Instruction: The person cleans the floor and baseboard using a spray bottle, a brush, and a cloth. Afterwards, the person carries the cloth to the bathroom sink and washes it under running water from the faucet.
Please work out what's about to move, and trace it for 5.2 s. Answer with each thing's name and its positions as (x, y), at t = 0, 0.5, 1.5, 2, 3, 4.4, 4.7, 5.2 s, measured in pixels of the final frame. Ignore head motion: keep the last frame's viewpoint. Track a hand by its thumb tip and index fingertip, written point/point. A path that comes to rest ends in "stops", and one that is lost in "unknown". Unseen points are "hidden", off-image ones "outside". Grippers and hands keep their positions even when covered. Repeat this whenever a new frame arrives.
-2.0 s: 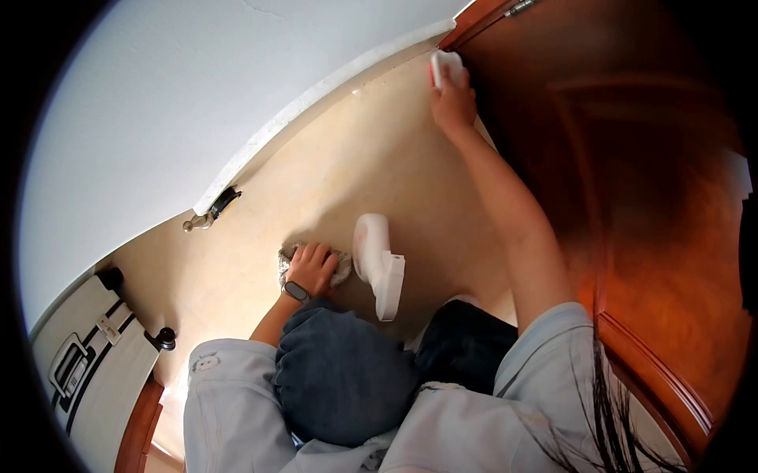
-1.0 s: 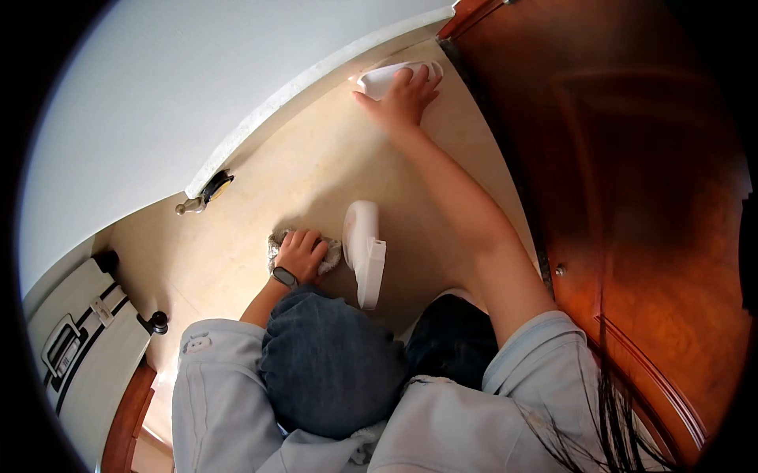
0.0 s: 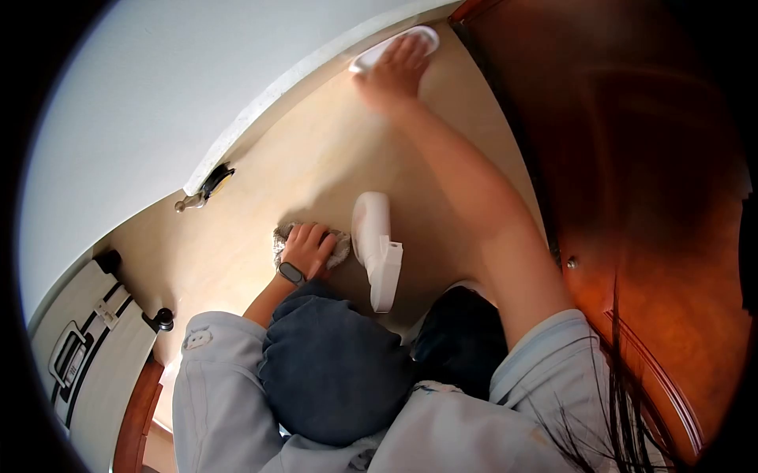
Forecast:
white scrub brush with red bristles: (394, 50) (412, 41) (359, 76) (347, 81) (343, 84) (341, 90) (404, 51) (420, 103)
right hand: (358, 68)/(407, 35) (368, 61)/(414, 29) (327, 111)/(359, 61) (319, 114)/(355, 62) (317, 121)/(353, 65) (314, 136)/(341, 74) (362, 87)/(396, 40) (403, 138)/(427, 98)

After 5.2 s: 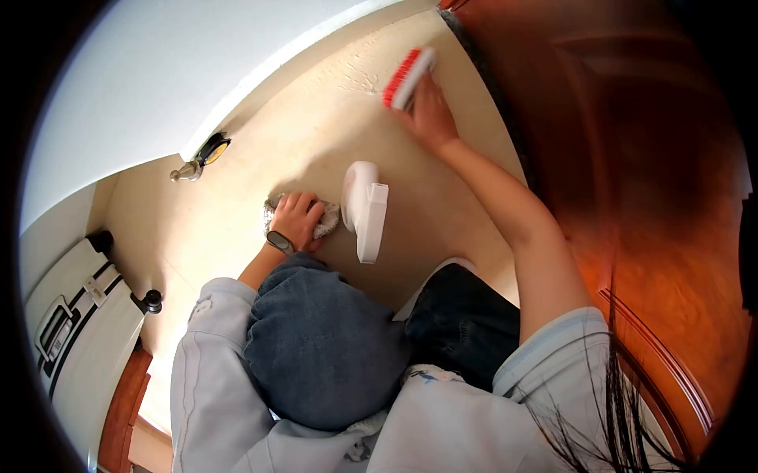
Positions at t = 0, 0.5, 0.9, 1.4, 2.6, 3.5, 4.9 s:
white scrub brush with red bristles: (409, 78) (443, 93) (463, 144) (469, 165) stops
grey fluffy cloth: (301, 216) (301, 216) (303, 217) (251, 182) (437, 86) (368, 147) (379, 97)
right hand: (392, 111)/(415, 74) (436, 110)/(437, 108) (480, 174)/(471, 166) (474, 150)/(481, 118) (622, 61)/(586, 36) (418, 166)/(433, 131) (506, 126)/(501, 56)

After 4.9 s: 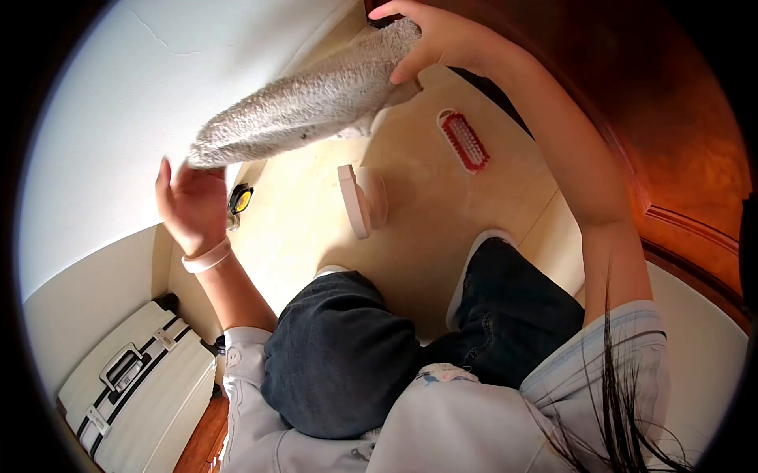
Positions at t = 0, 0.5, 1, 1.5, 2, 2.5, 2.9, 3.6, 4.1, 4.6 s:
grey fluffy cloth: (308, 104) (338, 115) (331, 106) (342, 135) (350, 148) (375, 91) (400, 58) (352, 95) (378, 62) (339, 100)
left hand: (176, 159)/(206, 140) (263, 155)/(282, 153) (216, 157)/(220, 142) (245, 181)/(249, 171) (330, 190)/(310, 161) (313, 154)/(284, 140) (330, 191)/(304, 167) stops
right hand: (397, 70)/(375, 27) (399, 51)/(365, 17) (430, 55)/(412, 44) (416, 84)/(406, 77) (389, 165)/(360, 139) (393, 63)/(380, 60) (390, 57)/(392, 26) (321, 111)/(321, 89) (385, 41)/(394, 26) (330, 114)/(314, 98)

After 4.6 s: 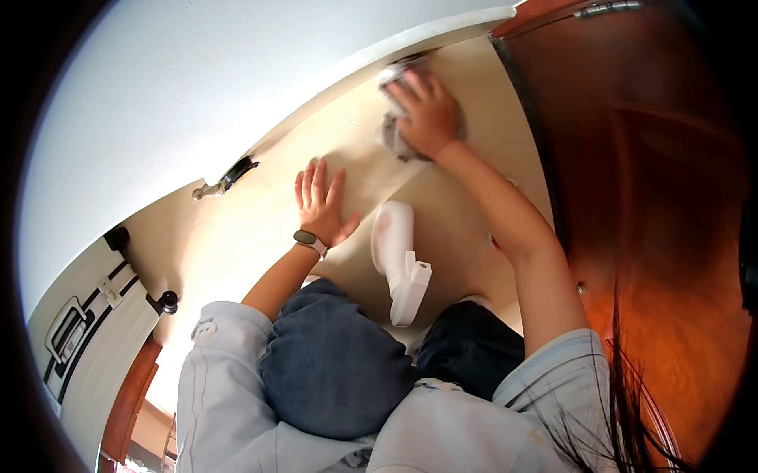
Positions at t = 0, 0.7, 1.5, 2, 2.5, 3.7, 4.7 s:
white scrub brush with red bristles: (495, 244) (495, 244) (495, 244) (512, 234) (510, 230) (499, 247) (223, 355)
grey fluffy cloth: (417, 109) (341, 173) (263, 238) (247, 255) (359, 313) (398, 321) (257, 358)
white spray bottle: (398, 257) (398, 257) (398, 257) (398, 257) (398, 257) (421, 253) (257, 306)
left hand: (360, 209)/(342, 167) (369, 189)/(308, 155) (278, 242)/(253, 221) (221, 258)/(229, 222) (369, 299)/(377, 243) (423, 295)/(419, 249) (242, 335)/(218, 300)
right hand: (396, 117)/(389, 88) (400, 142)/(385, 123) (540, 209)/(543, 195) (501, 218)/(523, 195) (500, 223)/(514, 201) (500, 238)/(475, 200) (271, 338)/(257, 290)

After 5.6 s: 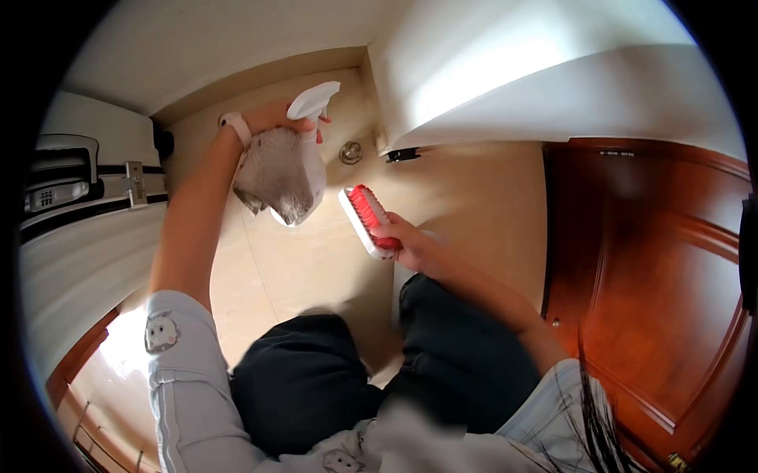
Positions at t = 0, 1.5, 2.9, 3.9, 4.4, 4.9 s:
white scrub brush with red bristles: (370, 221) (396, 205) (366, 225) (296, 170) (343, 133) (346, 110)
grey fluffy cloth: (272, 175) (307, 251) (238, 331) (267, 312) stops
white spray bottle: (306, 154) (337, 212) (212, 312) (225, 317) stops
left hand: (313, 120)/(326, 114) (341, 223)/(347, 194) (214, 332)/(204, 325) (301, 178)/(288, 141) (346, 131)/(359, 114) (319, 112)/(338, 95)
right hand: (372, 229)/(366, 223) (400, 216)/(398, 200) (377, 234)/(374, 216) (340, 224)/(332, 202) (396, 230)/(395, 206) (404, 228)/(401, 209)

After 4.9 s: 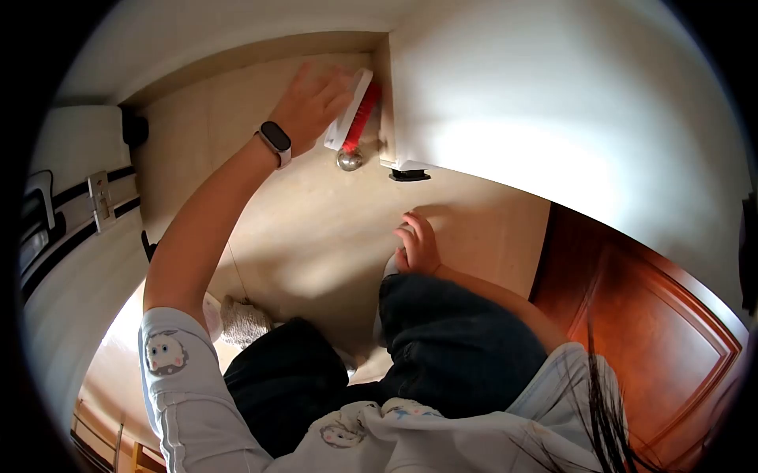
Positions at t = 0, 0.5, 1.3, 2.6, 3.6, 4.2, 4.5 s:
white scrub brush with red bristles: (353, 111) (362, 109) (359, 87) (351, 109) (349, 78) (352, 108) (359, 94)
left hand: (319, 110)/(345, 92) (360, 135)/(380, 94) (368, 120)/(367, 70) (336, 112)/(351, 92) (350, 95)/(351, 70) (360, 119)/(359, 95) (378, 105)/(361, 94)

